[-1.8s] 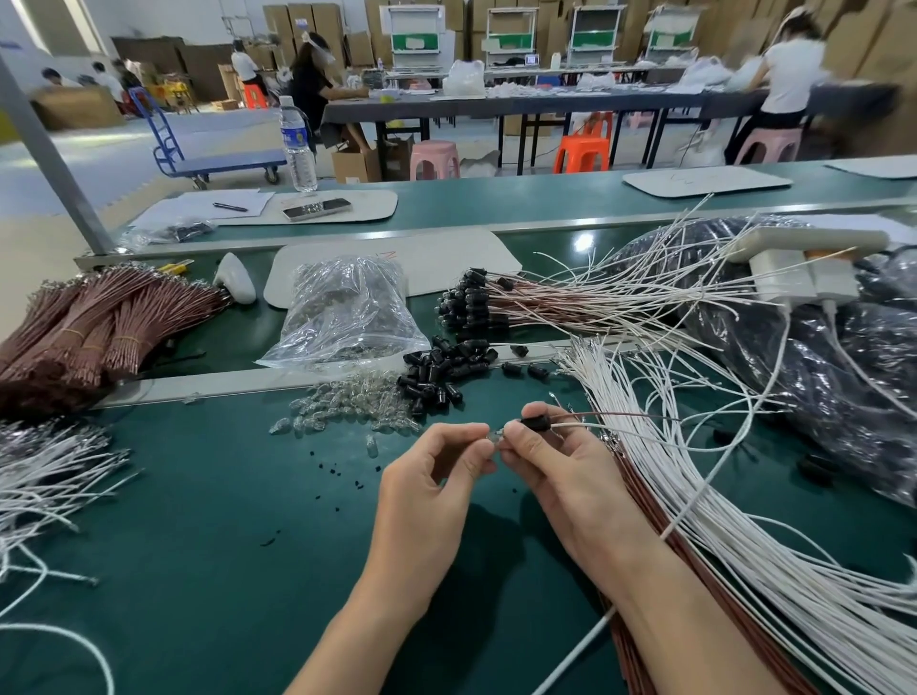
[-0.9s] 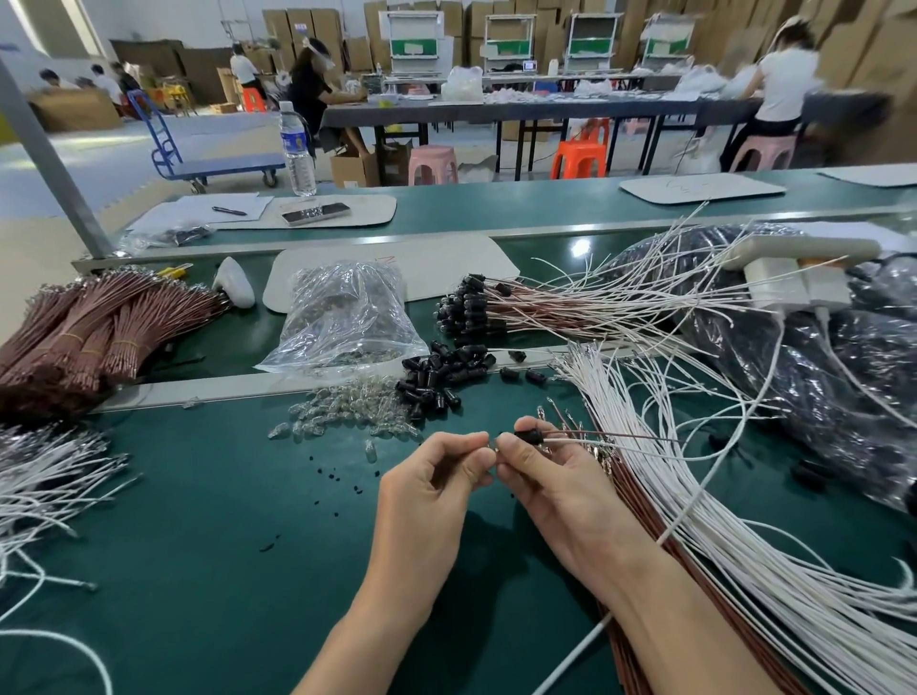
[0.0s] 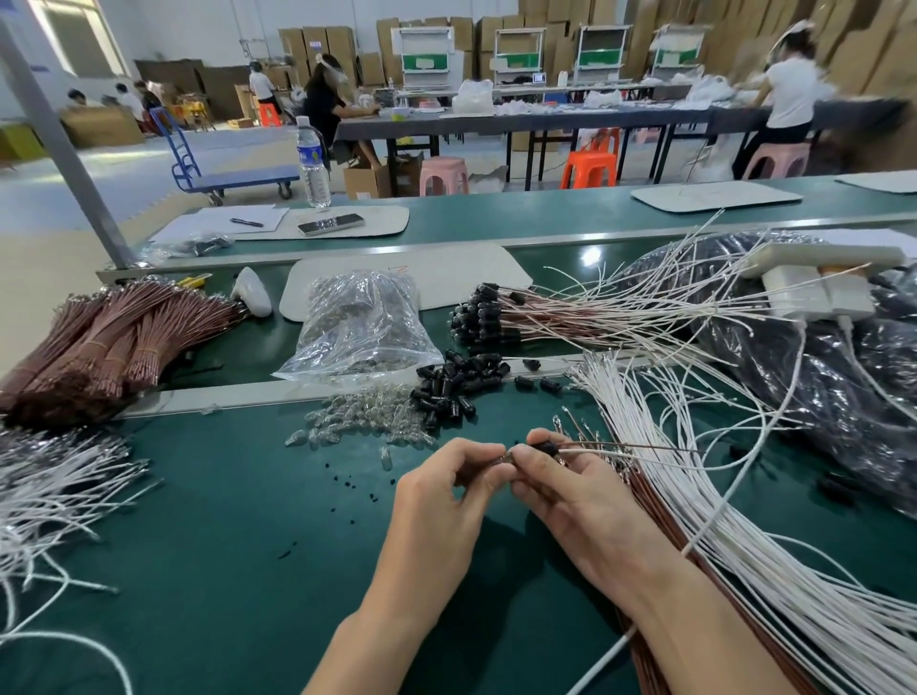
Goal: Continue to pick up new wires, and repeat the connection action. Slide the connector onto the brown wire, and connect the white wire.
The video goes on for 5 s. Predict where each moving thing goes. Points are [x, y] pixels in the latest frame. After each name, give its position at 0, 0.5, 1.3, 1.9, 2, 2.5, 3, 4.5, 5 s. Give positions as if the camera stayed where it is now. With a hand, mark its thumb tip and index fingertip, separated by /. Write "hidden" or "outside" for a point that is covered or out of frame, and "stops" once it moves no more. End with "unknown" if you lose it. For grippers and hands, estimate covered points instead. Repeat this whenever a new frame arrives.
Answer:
black connector with brown and white wires: [552, 450] [550, 450] [549, 451] [556, 447] [553, 448] [547, 445] [539, 442] [499, 439] [475, 455]
clear plastic insert: [503, 459] [503, 453] [500, 460] [503, 457] [503, 458] [496, 454] [496, 451] [471, 440] hidden
left hand: [506, 469]/[509, 456] [500, 462]/[505, 451] [497, 474]/[498, 460] [503, 470]/[502, 455] [502, 470]/[503, 457] [502, 466]/[500, 453] [496, 465]/[497, 452] [484, 449]/[483, 431] [493, 451]/[468, 484]
right hand: [518, 456]/[520, 434] [512, 453]/[513, 439] [512, 457]/[514, 443] [518, 457]/[519, 438] [517, 458]/[517, 439] [511, 455]/[506, 431] [510, 454]/[502, 424] [521, 437]/[508, 422] [514, 443]/[498, 441]

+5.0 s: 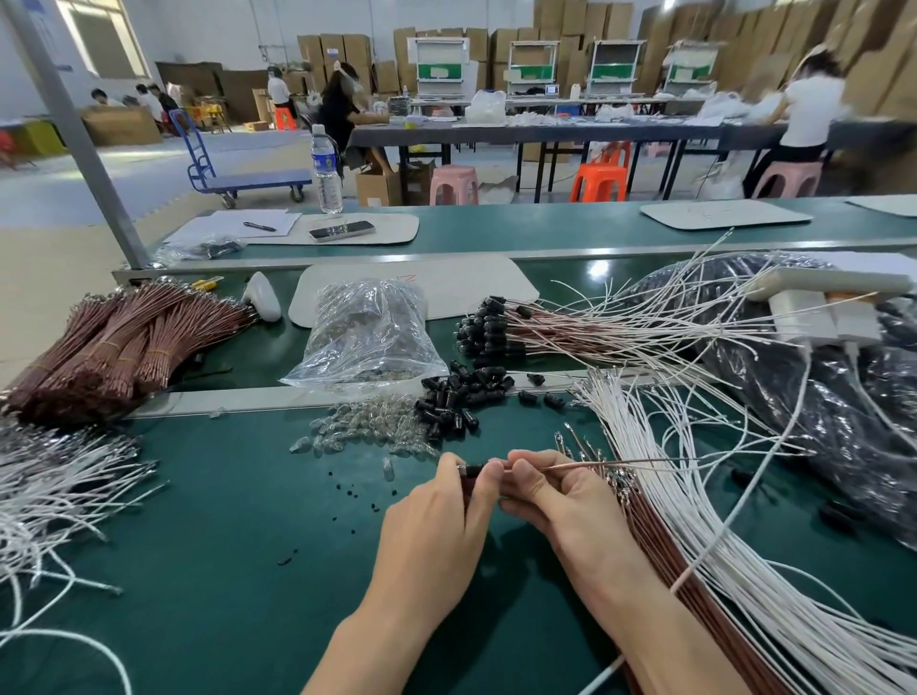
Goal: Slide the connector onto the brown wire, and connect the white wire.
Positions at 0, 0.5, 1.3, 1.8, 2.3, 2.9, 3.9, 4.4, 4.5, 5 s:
black connector with brown and white wires: [477, 471] [475, 468] [471, 467] [472, 468] [384, 415] [496, 329] hidden hidden hidden hidden
brown wire: hidden hidden hidden hidden hidden hidden [581, 545] [386, 434] [381, 433] [389, 436]
left hand: [495, 469]/[469, 500] [490, 469]/[477, 486] [490, 465]/[487, 489] [486, 467]/[481, 496] [373, 419]/[395, 438] [479, 325]/[476, 326] [500, 440]/[520, 461] [333, 418]/[343, 403] [331, 414]/[339, 401] [336, 414]/[345, 408]
right hand: [516, 462]/[500, 458] [517, 459]/[502, 459] [499, 463]/[474, 463] [495, 466]/[477, 471] [566, 422]/[548, 406] [671, 343]/[652, 348] [588, 405]/[590, 359] [477, 406]/[474, 412] [464, 412]/[472, 412] [506, 452]/[503, 438]

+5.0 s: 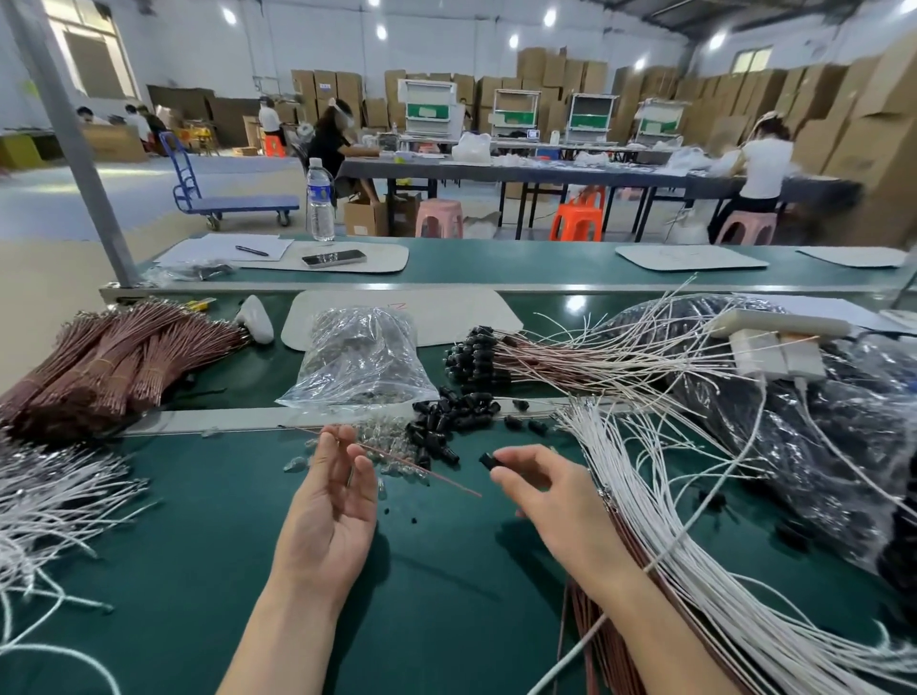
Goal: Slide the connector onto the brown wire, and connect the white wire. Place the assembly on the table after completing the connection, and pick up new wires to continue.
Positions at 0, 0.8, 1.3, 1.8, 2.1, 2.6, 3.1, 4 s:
brown wire: [384, 456] [396, 450] [417, 454] [509, 457] [534, 457] [656, 450] [837, 529] [713, 452]
black connector: [490, 461] [499, 470] [497, 468] [508, 457] [512, 456] [586, 425] [737, 455] [632, 443]
left hand: [334, 433]/[343, 428] [336, 432]/[348, 432] [362, 435]/[373, 436] [455, 461]/[459, 454] [460, 461]/[461, 457] [472, 458]/[473, 453] [602, 432]/[595, 440] [402, 235]/[428, 226]
right hand: [494, 472]/[491, 458] [514, 472]/[500, 456] [505, 477]/[495, 453] [518, 466]/[516, 447] [525, 462]/[518, 446] [589, 433]/[590, 422] [739, 457]/[750, 444] [628, 434]/[610, 430]

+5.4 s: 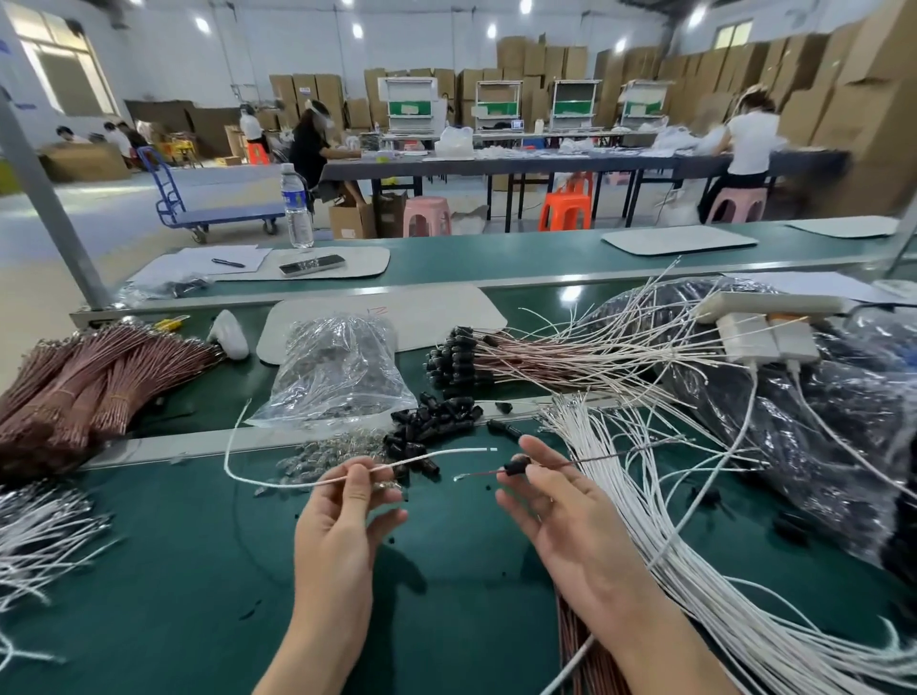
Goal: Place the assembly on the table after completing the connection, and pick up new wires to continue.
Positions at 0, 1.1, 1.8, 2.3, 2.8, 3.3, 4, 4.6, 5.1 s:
brown wire: [580, 460] [584, 468] [575, 473] [539, 479] [528, 487] [520, 472] [442, 449] [497, 464] [576, 487]
black connector: [517, 466] [511, 467] [503, 469] [476, 484] [454, 489] [432, 478] [351, 456] [426, 473] [487, 488]
white wire: [337, 480] [347, 478] [346, 478] [378, 490] [370, 491] [401, 477] [477, 439] [487, 435] [553, 444]
left hand: [360, 469]/[376, 464] [381, 471]/[396, 470] [381, 469]/[396, 469] [431, 478]/[445, 475] [437, 489]/[444, 483] [411, 478]/[401, 449] [333, 460]/[334, 450] [403, 479]/[407, 471] [442, 494]/[450, 486]
right hand: [524, 474]/[509, 446] [522, 480]/[517, 443] [515, 486]/[511, 450] [491, 501]/[489, 468] [486, 488]/[469, 477] [517, 470]/[502, 472] [658, 430]/[646, 431] [487, 480]/[462, 472] [502, 477]/[484, 465]

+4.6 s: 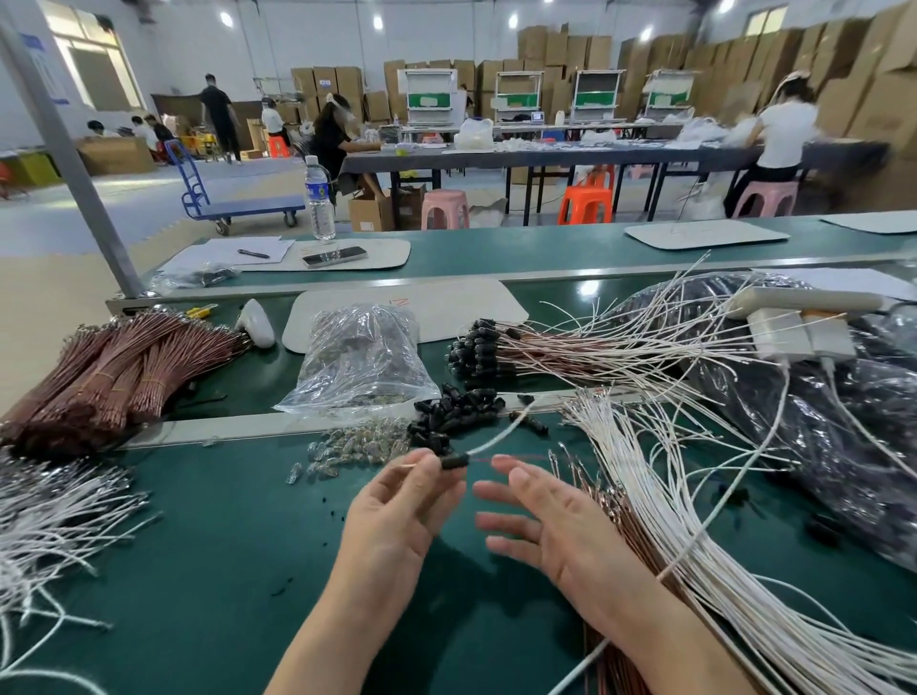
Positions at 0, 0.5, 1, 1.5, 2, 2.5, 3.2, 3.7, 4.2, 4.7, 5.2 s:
brown wire: [523, 454] [603, 479] [607, 475] [606, 475] [589, 478] [595, 473] [604, 467] [605, 469] [618, 468] stops
black connector: [453, 461] [513, 478] [522, 471] [518, 476] [503, 481] [505, 486] [531, 482] [536, 487] [552, 477] stops
white wire: [513, 426] [580, 436] [579, 436] [577, 438] [565, 443] [558, 434] [582, 435] [583, 436] [593, 435] stops
left hand: [430, 467]/[434, 458] [469, 482]/[475, 475] [461, 473]/[476, 480] [461, 476]/[473, 485] [469, 480]/[477, 479] [478, 489]/[490, 498] [487, 494]/[494, 502] [489, 498]/[498, 507] [383, 483]/[376, 484] [489, 491]/[502, 475] [490, 491]/[500, 480]
right hand: [514, 470]/[487, 461] [529, 467]/[510, 455] [535, 469]/[517, 457] [533, 473]/[511, 458] [522, 483]/[501, 457] [520, 484]/[508, 451] [500, 497]/[511, 479] [498, 497]/[513, 485] [516, 490]/[528, 470] stops

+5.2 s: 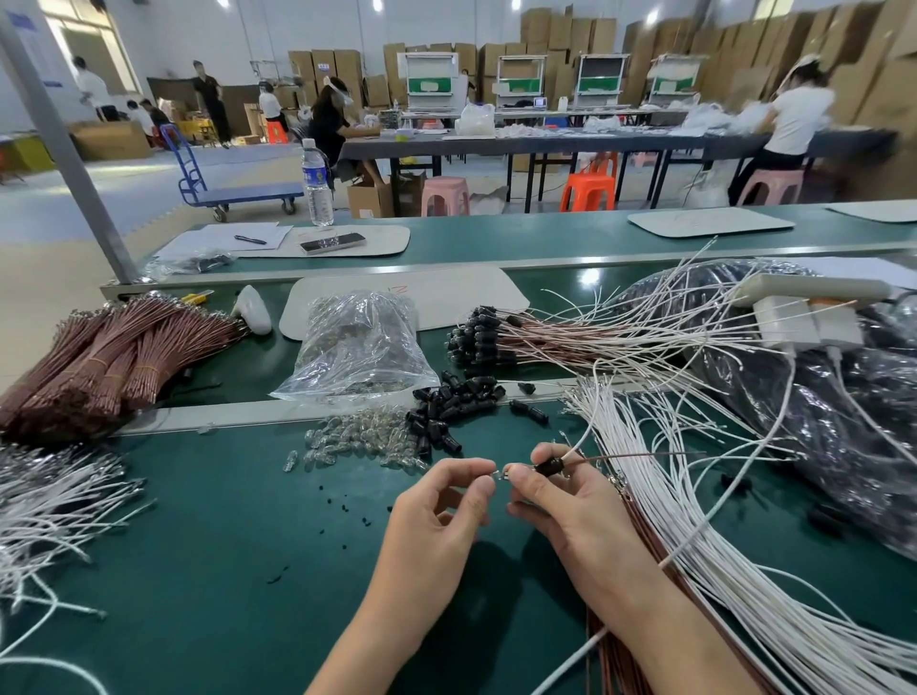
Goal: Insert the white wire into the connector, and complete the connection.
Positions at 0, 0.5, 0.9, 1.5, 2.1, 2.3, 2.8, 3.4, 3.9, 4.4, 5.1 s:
brown wire: [619, 456] [618, 457] [618, 455] [614, 457] [607, 459] [600, 459] [585, 453] [581, 451] [581, 451] [580, 449] [570, 437]
black connector: [549, 467] [548, 467] [548, 467] [543, 473] [541, 473] [537, 475] [534, 466] [533, 468] [533, 470] [535, 471] [518, 459]
white wire: [593, 423] [592, 424] [592, 422] [590, 425] [584, 427] [580, 426] [565, 421] [569, 419] [568, 419] [567, 421] [551, 414]
clear plastic insert: [497, 474] [496, 473] [498, 476] [493, 480] [496, 487] [492, 488] [491, 487] [496, 486] [491, 487] [492, 490] [477, 479]
left hand: [489, 481]/[498, 469] [487, 480]/[495, 462] [490, 484]/[501, 479] [484, 487]/[493, 477] [497, 502]/[504, 477] [494, 503]/[494, 488] [495, 497]/[494, 485] [497, 503]/[490, 490] [499, 495]/[497, 486] [497, 505]/[493, 494] [484, 492]/[479, 488]
right hand: [514, 477]/[525, 459] [515, 478]/[525, 461] [515, 477]/[527, 459] [509, 484]/[522, 474] [509, 484]/[522, 468] [503, 487]/[513, 470] [507, 476]/[501, 456] [511, 484]/[507, 460] [506, 486]/[503, 462] [503, 487]/[502, 461] [529, 450]/[506, 448]

